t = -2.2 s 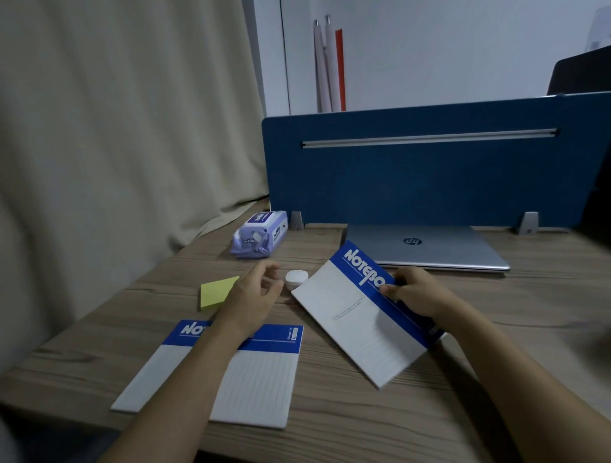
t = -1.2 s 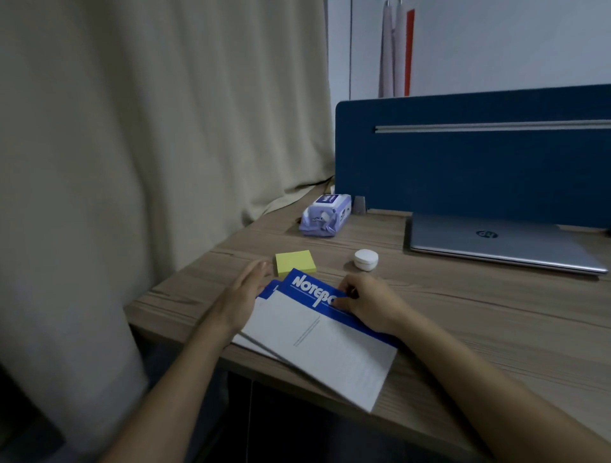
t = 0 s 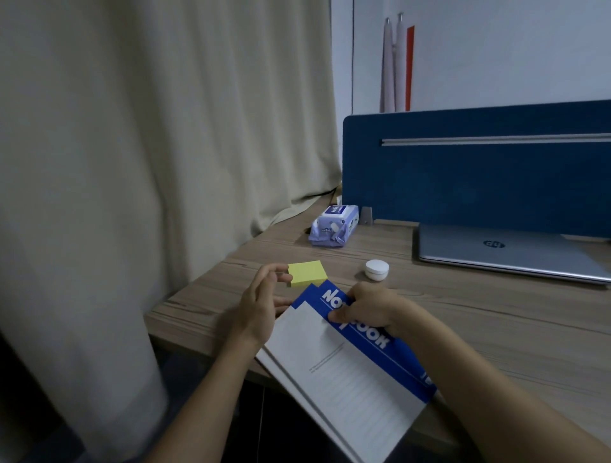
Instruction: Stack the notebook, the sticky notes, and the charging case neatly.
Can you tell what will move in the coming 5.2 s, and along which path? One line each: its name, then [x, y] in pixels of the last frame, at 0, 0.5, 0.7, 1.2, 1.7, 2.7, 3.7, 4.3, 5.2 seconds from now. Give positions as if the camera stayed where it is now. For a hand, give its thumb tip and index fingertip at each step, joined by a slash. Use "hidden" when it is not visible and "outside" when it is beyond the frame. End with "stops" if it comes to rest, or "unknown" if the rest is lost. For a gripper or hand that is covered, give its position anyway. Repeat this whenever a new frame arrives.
blue and white notebook: [346, 367] [421, 270] [455, 266] [422, 252] [413, 221] [383, 244] [390, 240] [395, 243] [395, 243]
blue and white notebook: [298, 382] [375, 230] [396, 221] hidden hidden hidden hidden hidden hidden
yellow sticky note pad: [306, 273] [306, 273] [306, 273] [306, 273] [306, 273] [306, 273] [306, 273] [306, 271] [348, 255]
white round charging case: [376, 269] [376, 269] [376, 269] [376, 269] [376, 269] [376, 269] [376, 269] [376, 269] [409, 267]
left hand: [275, 270]/[291, 269] [382, 287]/[381, 268] [405, 280]/[404, 262] [391, 286]/[374, 264] [377, 253]/[375, 228] [366, 262]/[359, 248] [359, 256]/[355, 246] [321, 288]/[294, 261] [351, 268]/[333, 244]
right hand: [328, 317]/[340, 312] [452, 238]/[461, 235] [484, 240]/[500, 233] [449, 287]/[447, 261] [438, 264]/[440, 235] [401, 261]/[408, 251] [413, 253]/[413, 255] [382, 282]/[390, 261] [400, 271]/[408, 261]

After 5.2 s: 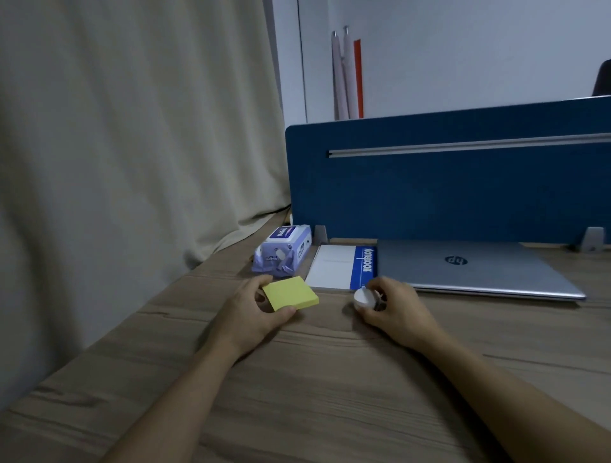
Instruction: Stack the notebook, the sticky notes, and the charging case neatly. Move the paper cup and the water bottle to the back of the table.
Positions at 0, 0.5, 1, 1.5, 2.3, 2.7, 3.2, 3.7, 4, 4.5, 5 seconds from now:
yellow sticky note pad: [290, 293] [348, 252] [344, 258] stops
white round charging case: [366, 300] [393, 274] [388, 269] [381, 272] [348, 270] stops
stack of paper cups: outside outside outside outside outside outside outside outside outside [578, 242] [546, 226]
left hand: [294, 311]/[275, 279] [350, 264]/[330, 240] [338, 264]/[332, 239] [329, 261]/[334, 242] [315, 264]/[323, 249] [350, 282]/[363, 259] [519, 377]/[529, 336] [534, 352]/[535, 321] [493, 312]/[498, 289] [498, 285]/[488, 273] [503, 281]/[489, 271]
right hand: [355, 306]/[364, 292] [392, 282]/[394, 265] [387, 276]/[390, 257] [382, 280]/[382, 260] [365, 268]/[358, 252] [420, 287]/[423, 265] outside outside outside [578, 271]/[594, 269] [548, 250]/[559, 251]

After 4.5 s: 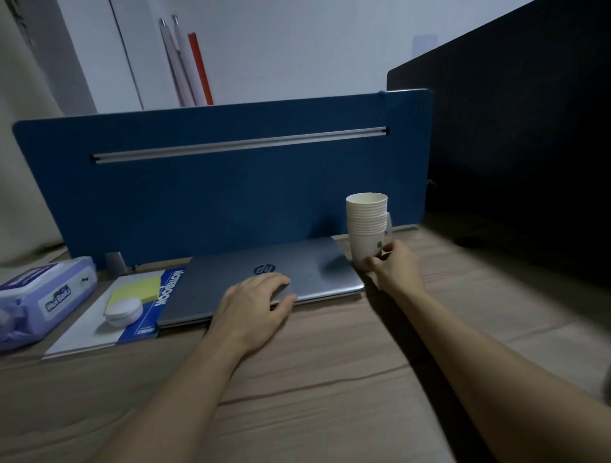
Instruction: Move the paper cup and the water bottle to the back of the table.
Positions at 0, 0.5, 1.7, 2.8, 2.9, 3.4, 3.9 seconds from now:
stack of paper cups: [367, 230] [347, 217] stops
dark translucent water bottle: outside outside outside [427, 237] [415, 229] [390, 206] [387, 204]
left hand: [291, 293]/[288, 279] [294, 287]/[290, 276] outside/[368, 428] [308, 319]/[317, 293] [311, 306]/[317, 283] [326, 270]/[323, 269] [326, 277]/[325, 279]
right hand: [367, 258]/[379, 254] [350, 241]/[361, 239] outside [410, 281]/[439, 256] [399, 268]/[425, 248] [380, 236]/[402, 224] [386, 248]/[399, 234]

